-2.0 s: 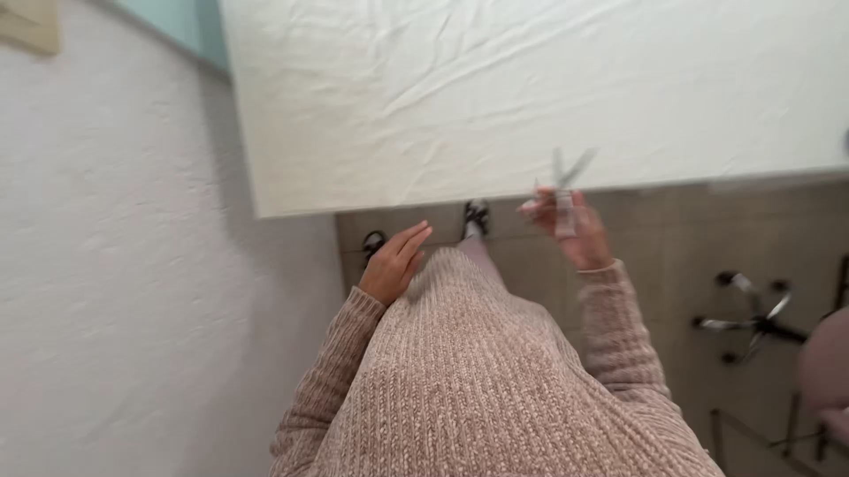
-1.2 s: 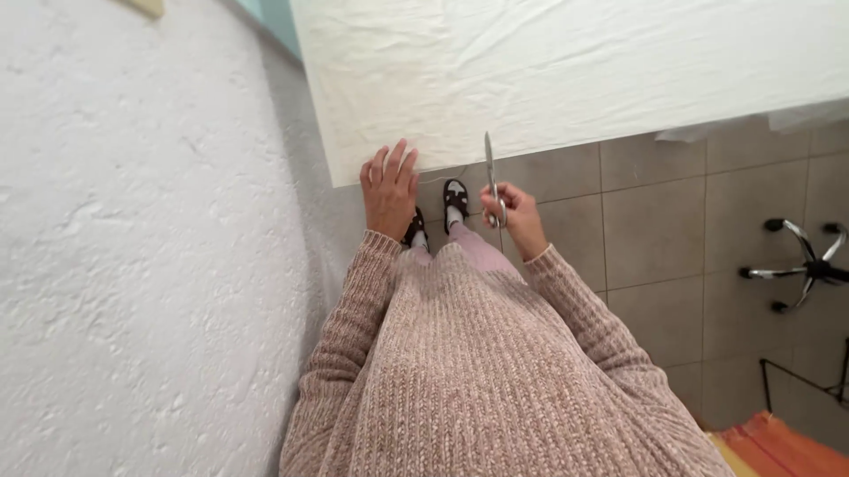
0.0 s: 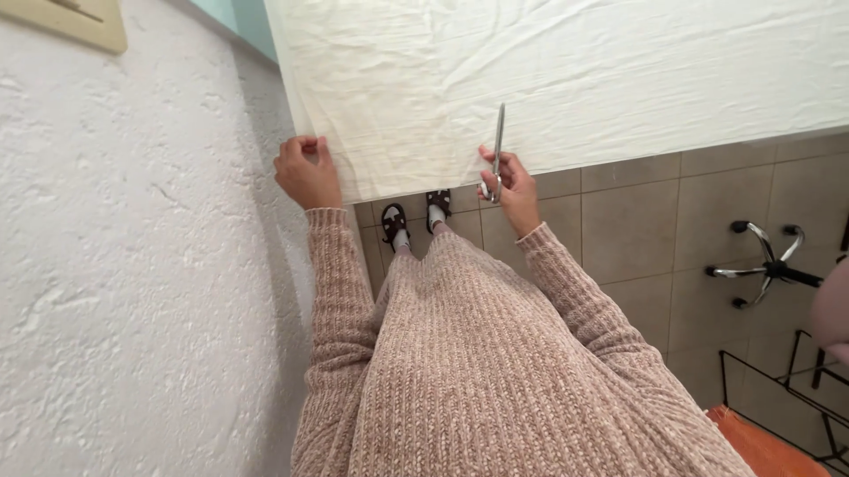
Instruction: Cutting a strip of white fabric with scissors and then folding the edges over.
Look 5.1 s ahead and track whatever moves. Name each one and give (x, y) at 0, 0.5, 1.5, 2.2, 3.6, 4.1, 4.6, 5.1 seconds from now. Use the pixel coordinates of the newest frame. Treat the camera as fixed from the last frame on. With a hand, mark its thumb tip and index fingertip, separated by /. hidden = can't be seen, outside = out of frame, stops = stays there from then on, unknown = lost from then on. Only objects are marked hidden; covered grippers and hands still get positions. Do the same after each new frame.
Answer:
metal scissors: (497, 156) (497, 155) (496, 162) (479, 229) (471, 227) (469, 226) (464, 214) (462, 206)
left hand: (326, 141)/(316, 144) (319, 134)/(309, 140) (333, 121)/(330, 103) (424, 182)/(424, 149) (454, 217)/(443, 180) (451, 214)/(444, 180) stops
right hand: (481, 169)/(486, 154) (482, 169)/(485, 154) (480, 178)/(485, 160) (478, 240)/(472, 235) (460, 243)/(463, 241) (457, 244)/(461, 240) (451, 231)/(455, 235) (447, 226)/(456, 238)

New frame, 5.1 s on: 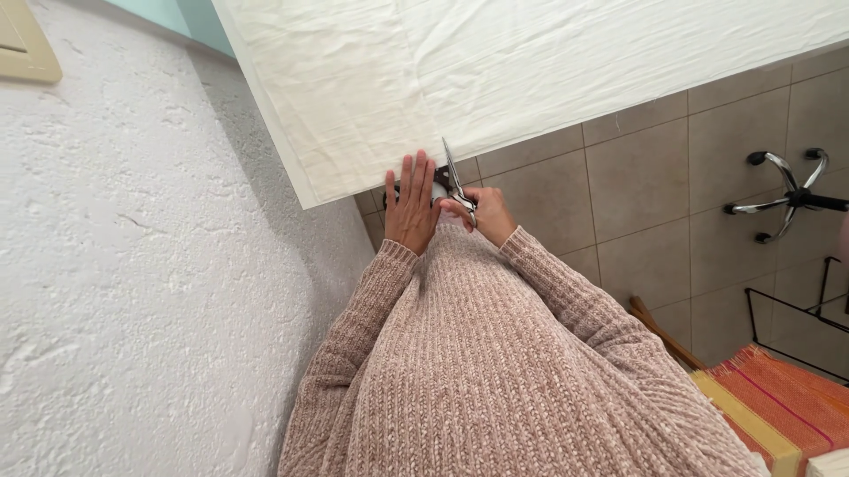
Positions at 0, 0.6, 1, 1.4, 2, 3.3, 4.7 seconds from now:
metal scissors: (456, 183) (455, 172) (452, 161) (450, 152) (444, 140) (432, 107) (424, 92)
left hand: (443, 192)/(433, 159) (443, 191)/(433, 158) (440, 191)/(434, 159) (441, 192)/(432, 159) (440, 190)/(431, 158) (436, 185)/(433, 156) (405, 137)/(410, 122)
right hand: (443, 206)/(454, 217) (440, 195)/(454, 208) (437, 185)/(450, 200) (438, 177)/(446, 191) (430, 163)/(439, 177) (414, 131)/(428, 147) (407, 116)/(417, 131)

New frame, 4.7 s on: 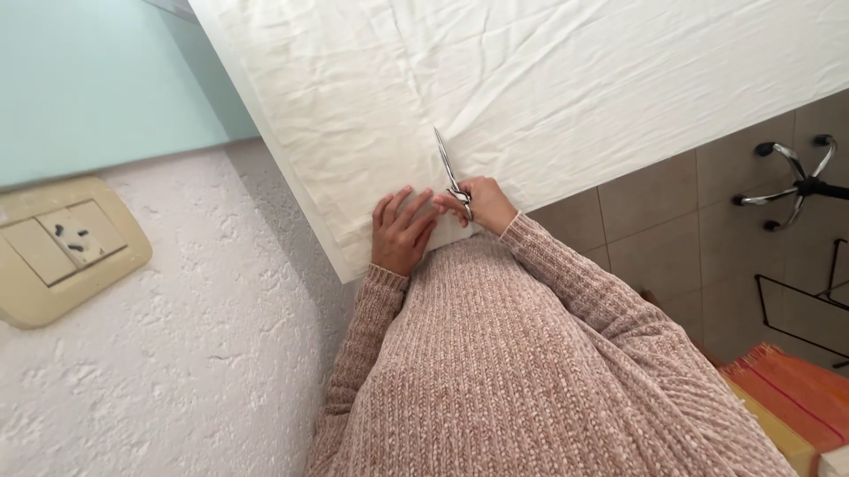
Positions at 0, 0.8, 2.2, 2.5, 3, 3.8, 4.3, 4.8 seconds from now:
metal scissors: (452, 178) (447, 163) (436, 129) (433, 120) (427, 106) (420, 85) (416, 73) (414, 67)
left hand: (436, 218)/(441, 205) (435, 219)/(440, 206) (434, 218)/(439, 206) (433, 218)/(438, 206) (433, 217)/(439, 206) (432, 218)/(438, 205) (434, 220)/(436, 207) (418, 152)/(411, 119)
right hand: (438, 202)/(447, 213) (434, 186)/(443, 197) (419, 154)/(431, 169) (415, 145)/(429, 163) (407, 133)/(422, 150) (401, 113)/(416, 131) (397, 99)/(412, 119) (397, 94)/(411, 113)

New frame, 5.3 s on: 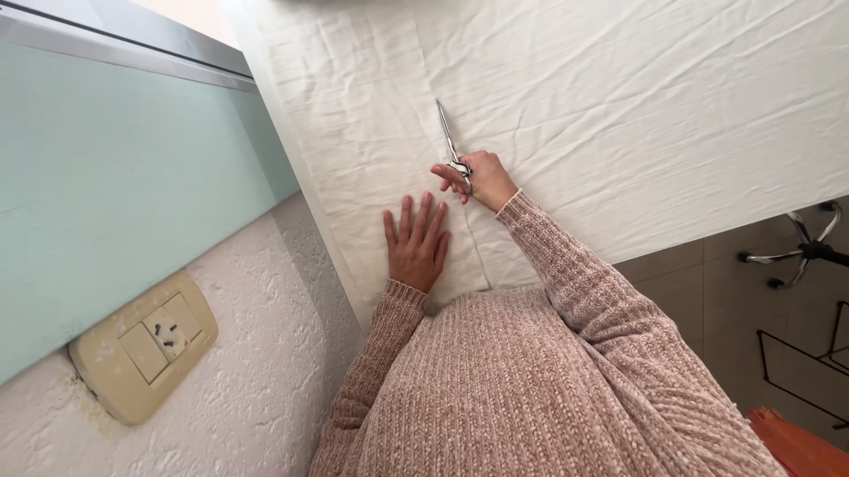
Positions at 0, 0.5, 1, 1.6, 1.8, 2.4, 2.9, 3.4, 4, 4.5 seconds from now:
metal scissors: (452, 148) (445, 132) (442, 119) (436, 98) (434, 94) (427, 70) (419, 45) (417, 24) (414, 17) (440, 60)
right hand: (434, 171)/(444, 188) (427, 159)/(437, 174) (421, 143)/(434, 162) (416, 127)/(430, 145) (414, 121)/(427, 142) (408, 97)/(421, 121) (401, 72)/(414, 100) (399, 57)/(418, 89) (398, 54)/(417, 84) (430, 107)/(451, 116)

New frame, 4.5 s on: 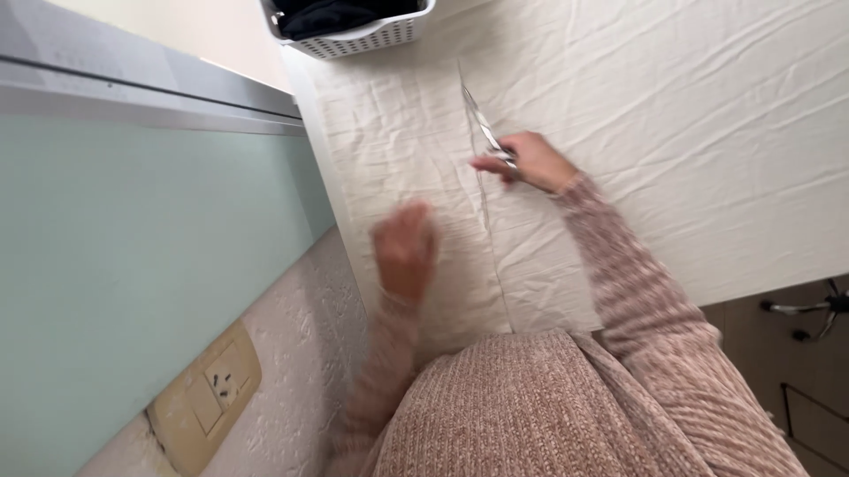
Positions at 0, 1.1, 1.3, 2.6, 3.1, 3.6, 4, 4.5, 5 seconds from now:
metal scissors: (490, 134) (676, 372) stops
white fabric strip: (409, 192) (431, 238) (430, 251) hidden (726, 157) (608, 216) (569, 205) (594, 192) (587, 184)
left hand: (435, 222)/(432, 208) (458, 296)/(461, 300) (495, 359)/(509, 357) (613, 334)/(567, 313) (617, 335)/(610, 324) (534, 349)/(515, 339) (566, 337)/(540, 328) (624, 344)/(591, 330) (632, 321)/(611, 309)
right hand: (471, 165)/(488, 172) (561, 126)/(565, 75) (506, 378)/(473, 321) unknown

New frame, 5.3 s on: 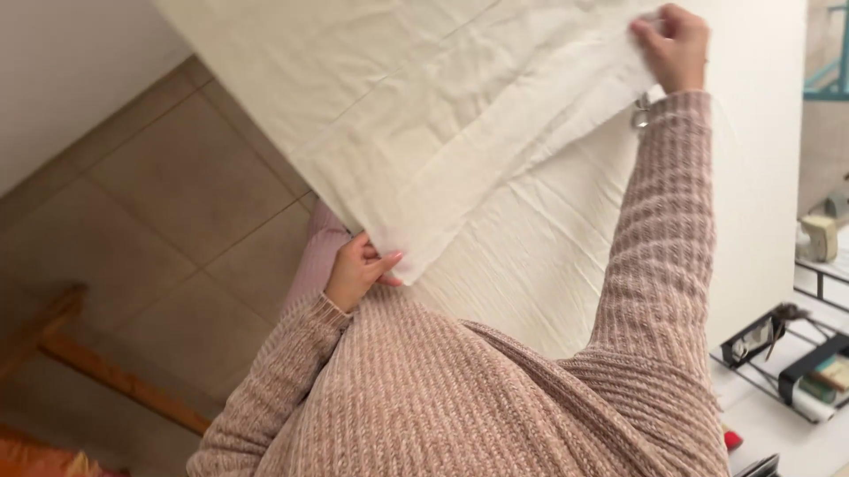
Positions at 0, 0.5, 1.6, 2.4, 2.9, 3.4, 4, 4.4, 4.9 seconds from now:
white fabric strip: (504, 139) (485, 104) (485, 109) (486, 107) (460, 110) stops
left hand: (396, 260)/(392, 239) (338, 158)/(334, 151) (359, 162)/(348, 155) (318, 164)/(305, 175) (310, 153)/(295, 167) (312, 155)/(282, 169) stops
right hand: (630, 19)/(645, 30) outside outside outside (334, 130)/(346, 119) (361, 121)/(377, 104) (371, 113)/(384, 100) stops

